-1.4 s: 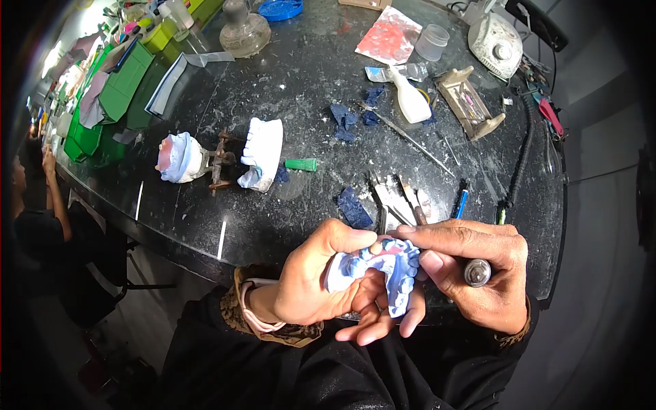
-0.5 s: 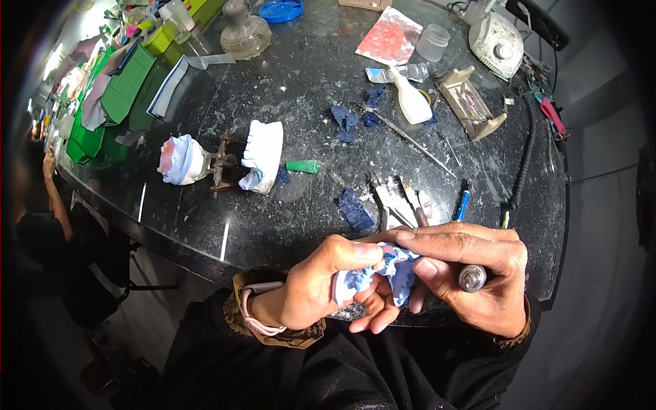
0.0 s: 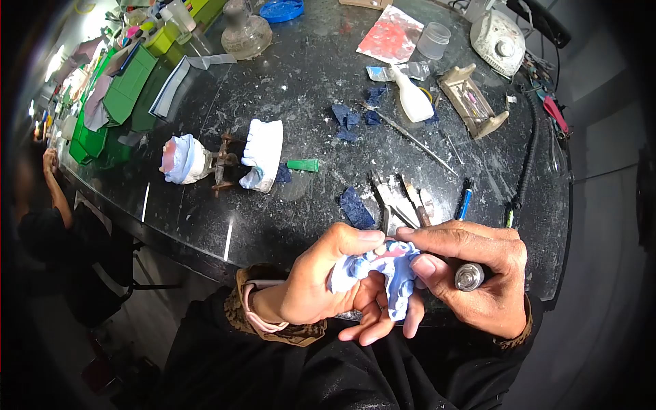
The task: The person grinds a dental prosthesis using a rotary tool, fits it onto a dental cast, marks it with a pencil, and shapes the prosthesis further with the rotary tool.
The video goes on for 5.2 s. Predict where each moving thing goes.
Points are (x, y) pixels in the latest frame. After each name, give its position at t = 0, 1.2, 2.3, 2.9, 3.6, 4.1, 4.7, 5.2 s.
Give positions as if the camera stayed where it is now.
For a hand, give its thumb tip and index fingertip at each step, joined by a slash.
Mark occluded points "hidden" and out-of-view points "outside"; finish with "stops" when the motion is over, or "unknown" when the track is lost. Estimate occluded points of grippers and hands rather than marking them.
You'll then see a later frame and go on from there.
light blue dental cast: (381, 271) (364, 314) (372, 312) (379, 261) (383, 253) (388, 287) (398, 307) (382, 296)
pink dental prosthesis: (392, 251) hidden (389, 311) hidden hidden hidden (429, 291) (409, 279)
corded rotary tool handpiece: (470, 276) (434, 339) (440, 336) (464, 313) (469, 319) (471, 327) (498, 318) (449, 279)
left hand: (363, 222)/(430, 285) (401, 324)/(404, 275) (387, 329)/(399, 279) (391, 294)/(398, 238) (390, 279)/(392, 226) (400, 312)/(397, 246) (403, 298)/(418, 276) (397, 281)/(393, 258)
right hand: (416, 271)/(409, 236) (386, 338)/(385, 290) (391, 314)/(387, 283) (399, 281)/(408, 241) (404, 289)/(417, 244) (408, 297)/(417, 249) (413, 325)/(436, 259) (390, 311)/(459, 269)

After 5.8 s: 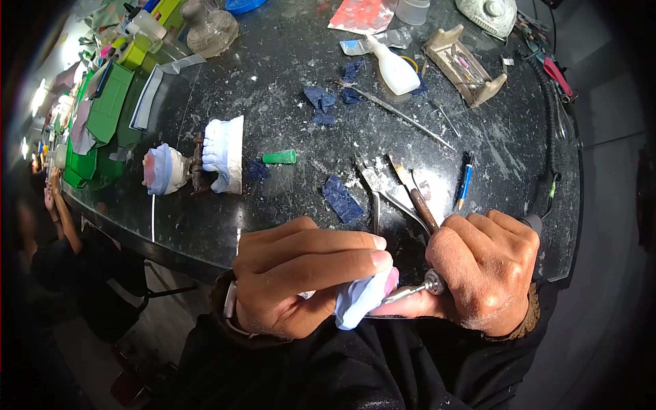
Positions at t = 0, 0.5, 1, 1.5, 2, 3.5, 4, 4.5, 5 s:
light blue dental cast: (361, 298) (361, 300) (360, 304) (363, 297) (362, 304) (366, 289) (370, 292) (363, 275) (360, 286)
pink dental prosthesis: (392, 280) (393, 277) (394, 277) (393, 286) (394, 283) (391, 278) (393, 279) (372, 274) (373, 302)
corded rotary tool handpiece: (437, 281) (437, 277) (437, 278) (431, 290) (437, 279) (434, 275) (435, 275) (443, 295) (439, 298)
left hand: (382, 280)/(366, 257) (381, 278)/(369, 263) (378, 276)/(368, 271) (377, 279)/(378, 287) (367, 275)/(387, 273) (340, 279)/(344, 287) (352, 283)/(376, 273) (354, 285)/(338, 292) (356, 277)/(320, 279)
right hand: (375, 310)/(455, 270) (375, 308)/(455, 264) (379, 300)/(455, 258) (382, 300)/(452, 263) (384, 300)/(456, 258) (387, 295)/(451, 251) (387, 291)/(458, 257) (381, 351)/(446, 289) (373, 320)/(444, 283)

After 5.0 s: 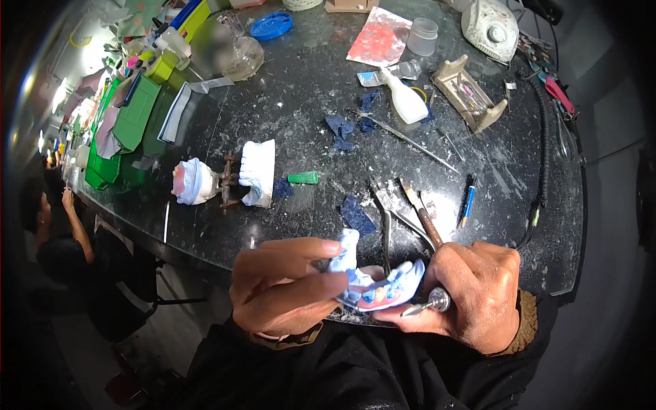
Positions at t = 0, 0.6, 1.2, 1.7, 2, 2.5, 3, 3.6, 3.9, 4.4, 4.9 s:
light blue dental cast: (371, 284) (374, 275) (373, 276) (372, 275) (376, 282) (378, 291) (397, 288) (360, 267) (343, 246) (308, 266) (320, 277)
pink dental prosthesis: (381, 298) (375, 295) (374, 295) (375, 293) (384, 283) (390, 282) (396, 283) (358, 256) (351, 236) (311, 273) (326, 285)
corded rotary tool handpiece: (440, 299) (432, 281) (431, 284) (429, 288) (451, 300) (449, 311) (451, 315) (514, 234) (503, 163) (484, 105) (484, 105)
short blue pencil: (467, 201) (467, 201) (467, 201) (467, 201) (467, 201) (467, 201) (467, 201) (467, 201) (467, 201) (478, 215) (491, 233)
left hand: (368, 280)/(339, 273) (367, 295)/(332, 295) (366, 293)/(328, 296) (369, 287)/(327, 293) (374, 289)/(354, 270) (374, 304)/(358, 272) (386, 309)/(374, 280) (360, 289)/(353, 243) (373, 295)/(356, 231) (332, 295)/(317, 246) (336, 281)/(327, 257)
right hand: (381, 318)/(444, 287) (375, 306)/(441, 279) (379, 308)/(434, 279) (373, 312)/(439, 283) (389, 304)/(398, 241) (390, 299)/(393, 255) (382, 307)/(400, 259) (456, 270)/(509, 139) (464, 33)/(483, 34) (471, 187)/(495, 191) (503, 234)/(505, 222)

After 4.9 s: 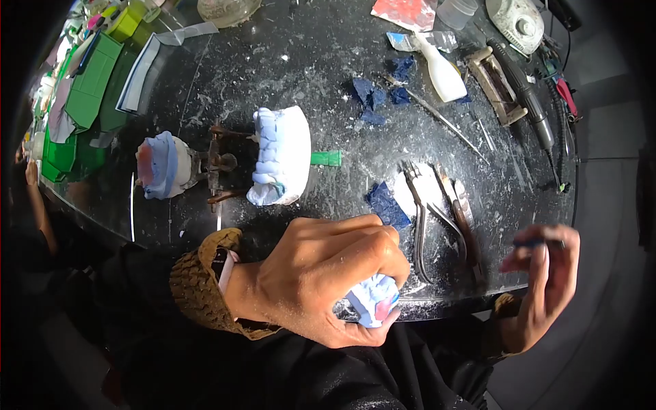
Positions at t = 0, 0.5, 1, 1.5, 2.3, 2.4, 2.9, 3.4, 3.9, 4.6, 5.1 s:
light blue dental cast: (373, 300) (377, 299) (377, 301) (381, 305) (375, 286) (375, 286) (374, 283) (383, 297) (404, 276) (433, 263) (415, 269)
pink dental prosthesis: (383, 310) (392, 301) (391, 298) (390, 297) (389, 296) (389, 295) (388, 293) (381, 301) (408, 299) (410, 285) (401, 280)
short blue pencil: (537, 243) (440, 332) (422, 325) (423, 330) (430, 320) (426, 320) (415, 324) (449, 275) (452, 276) (471, 285) (465, 267)
left hand: (386, 299)/(389, 279) (388, 312)/(414, 256) (395, 308)/(418, 259) (396, 304)/(418, 265) (394, 332)/(395, 251) (394, 333)/(397, 250) (384, 325)/(396, 254) (395, 325)/(391, 269) (385, 313)/(418, 238) (391, 307)/(425, 225) (379, 283)/(419, 224)
right hand: (542, 242)/(544, 230) (412, 344)/(451, 330) (402, 331)/(428, 322) (404, 336)/(430, 331) (414, 328)/(436, 315) (412, 326)/(433, 315) (407, 338)/(429, 328) (389, 352)/(433, 278) (393, 325)/(429, 295) (414, 305)/(439, 292) (407, 288)/(435, 267)

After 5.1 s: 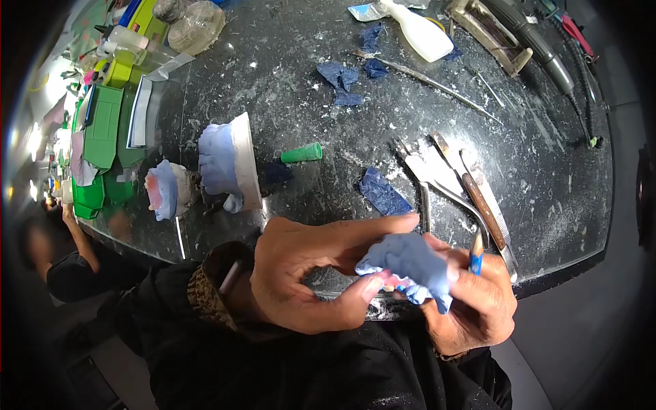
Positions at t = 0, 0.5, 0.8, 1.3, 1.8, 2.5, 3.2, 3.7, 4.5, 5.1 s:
light blue dental cast: (406, 266) (413, 266) (380, 272) (376, 289) (377, 283) (373, 280) (374, 287) (372, 286) (374, 284) (378, 279)
pink dental prosthesis: (390, 280) hidden hidden hidden hidden (396, 292) (396, 296) (395, 296) (393, 298) (389, 293)
short blue pencil: (477, 258) (466, 213) (444, 226) (406, 235) (401, 227) (397, 219) (408, 221) stops
left hand: (367, 283)/(404, 212) (382, 291)/(394, 206) (380, 296)/(389, 258) (383, 308)/(369, 279) (381, 310)/(367, 283) (377, 315)/(381, 306) (371, 324)/(378, 306) (374, 328)/(371, 306) (366, 319)/(374, 308) (351, 297)/(373, 305)
right hand: (404, 287)/(427, 263) (394, 284)/(424, 240) (403, 277)/(412, 239) (412, 291)/(392, 266) (396, 298)/(385, 260) (408, 308)/(386, 236) (417, 315)/(390, 234) (411, 313)/(390, 235) (405, 313)/(390, 226) (400, 298)/(392, 225)

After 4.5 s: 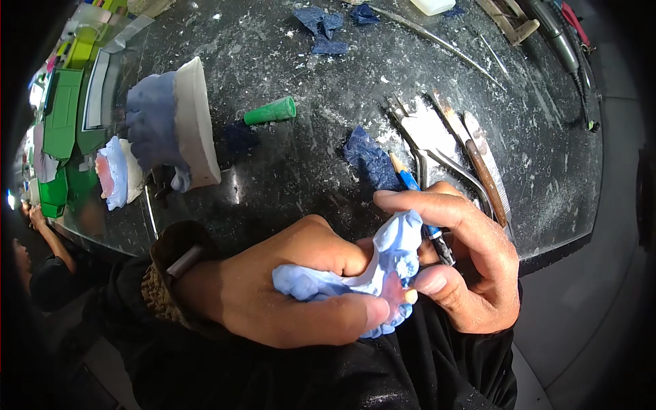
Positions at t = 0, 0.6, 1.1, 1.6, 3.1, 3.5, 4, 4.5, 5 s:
light blue dental cast: (371, 277) (379, 272) (353, 282) (376, 280) (366, 278) (367, 278) (374, 272) (381, 272) (378, 276)
pink dental prosthesis: (397, 294) (393, 290) (377, 287) (380, 296) (396, 285) (400, 288) (412, 276) (410, 244) (408, 252)
short blue pencil: (416, 195) (412, 192) (401, 195) (421, 203) (433, 197) (437, 197) (443, 196) (479, 226) (469, 216)
left hand: (362, 319)/(369, 304) (352, 307)/(368, 300) (219, 363)/(353, 298) (300, 331)/(359, 289) (370, 313)/(375, 289) (369, 310)/(375, 287) (374, 341)/(394, 267) (378, 342)/(397, 246) (357, 381)/(370, 194)
right hand: (424, 321)/(388, 201) (415, 301)/(389, 201) (394, 294)/(384, 207) (396, 314)/(395, 218) (423, 289)/(403, 215) (452, 295)/(409, 218) (395, 304)/(408, 213) (415, 265)/(443, 225) (400, 279)/(420, 234)

